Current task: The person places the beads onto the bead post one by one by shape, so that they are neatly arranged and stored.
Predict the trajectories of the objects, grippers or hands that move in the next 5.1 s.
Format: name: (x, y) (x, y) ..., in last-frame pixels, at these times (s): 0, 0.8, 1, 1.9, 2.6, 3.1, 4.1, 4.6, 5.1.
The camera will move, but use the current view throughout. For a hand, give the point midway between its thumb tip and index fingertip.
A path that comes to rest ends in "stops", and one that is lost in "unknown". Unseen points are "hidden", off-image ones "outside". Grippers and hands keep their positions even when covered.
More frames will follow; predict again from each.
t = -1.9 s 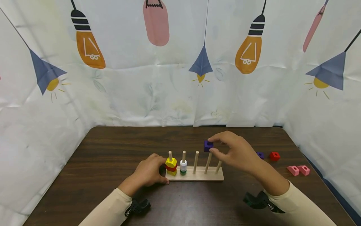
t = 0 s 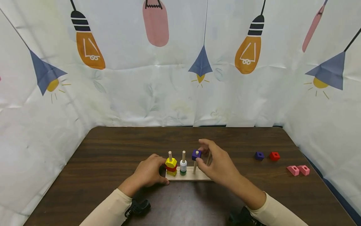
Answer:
purple square bead: (197, 156) (195, 164) (195, 166) (195, 171) stops
purple square bead: (259, 156) (259, 156) (259, 156) (259, 156) (259, 156) (259, 156) (260, 156) (259, 156) (250, 159)
right hand: (193, 152) (198, 156) (197, 158) (195, 162) (197, 168) (212, 179) (252, 157) (253, 159) (245, 161)

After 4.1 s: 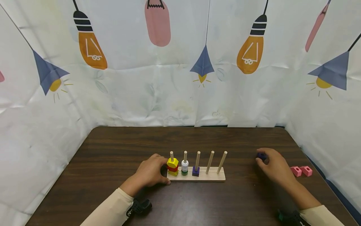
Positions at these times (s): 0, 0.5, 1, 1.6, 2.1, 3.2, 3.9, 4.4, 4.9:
purple square bead: (262, 156) (261, 157) (252, 159) (238, 158) (236, 152) (227, 145) (216, 147) (209, 149) (203, 149)
right hand: (254, 157) (255, 159) (246, 161) (234, 159) (233, 152) (224, 146) (212, 148) (204, 150) (198, 150)

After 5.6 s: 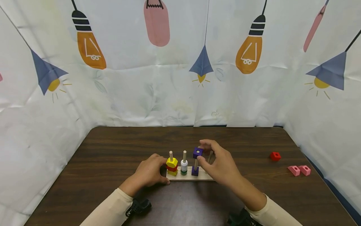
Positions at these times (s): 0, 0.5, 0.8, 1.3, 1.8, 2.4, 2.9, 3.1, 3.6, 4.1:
purple square bead: (198, 153) (197, 159) (196, 163) (196, 169) stops
right hand: (194, 153) (197, 153) (198, 156) (196, 161) (198, 169) (214, 183) (239, 170) (251, 163) (265, 155) (269, 154)

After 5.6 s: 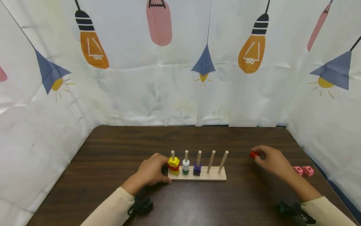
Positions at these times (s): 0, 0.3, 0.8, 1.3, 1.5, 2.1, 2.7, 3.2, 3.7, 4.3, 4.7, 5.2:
red square bead: (255, 154) (249, 153) (245, 150) (240, 148) (236, 147) (227, 147) (218, 149) (211, 149) (204, 150) (200, 152) (199, 155) (198, 162)
right hand: (250, 156) (245, 154) (241, 153) (236, 149) (234, 149) (224, 148) (215, 149) (206, 150) (198, 150) (193, 153) (193, 152) (199, 153)

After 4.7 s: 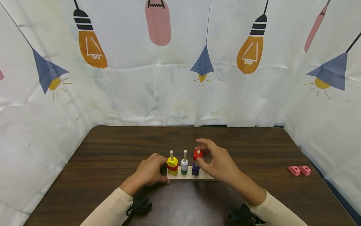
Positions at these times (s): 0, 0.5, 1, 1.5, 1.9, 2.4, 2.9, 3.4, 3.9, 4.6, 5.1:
red square bead: (198, 155) (197, 162) stops
pink triangular bead: (294, 170) (294, 170) (294, 170) (294, 170) (294, 170) (294, 170) (294, 170) (293, 170) (288, 168) (283, 170) (269, 172)
right hand: (192, 152) (198, 153) (197, 157) (202, 174) (214, 183) (245, 175) (279, 169) (285, 171) (285, 171) (282, 172) (267, 171)

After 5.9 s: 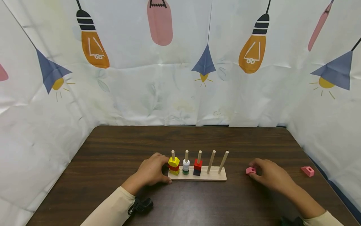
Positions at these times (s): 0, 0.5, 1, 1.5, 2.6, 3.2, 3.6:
pink triangular bead: (251, 171) (240, 162) (238, 154) (235, 149) (220, 149) (214, 150) (212, 156)
right hand: (246, 174) (235, 165) (234, 156) (230, 151) (215, 152) (209, 153) (208, 158)

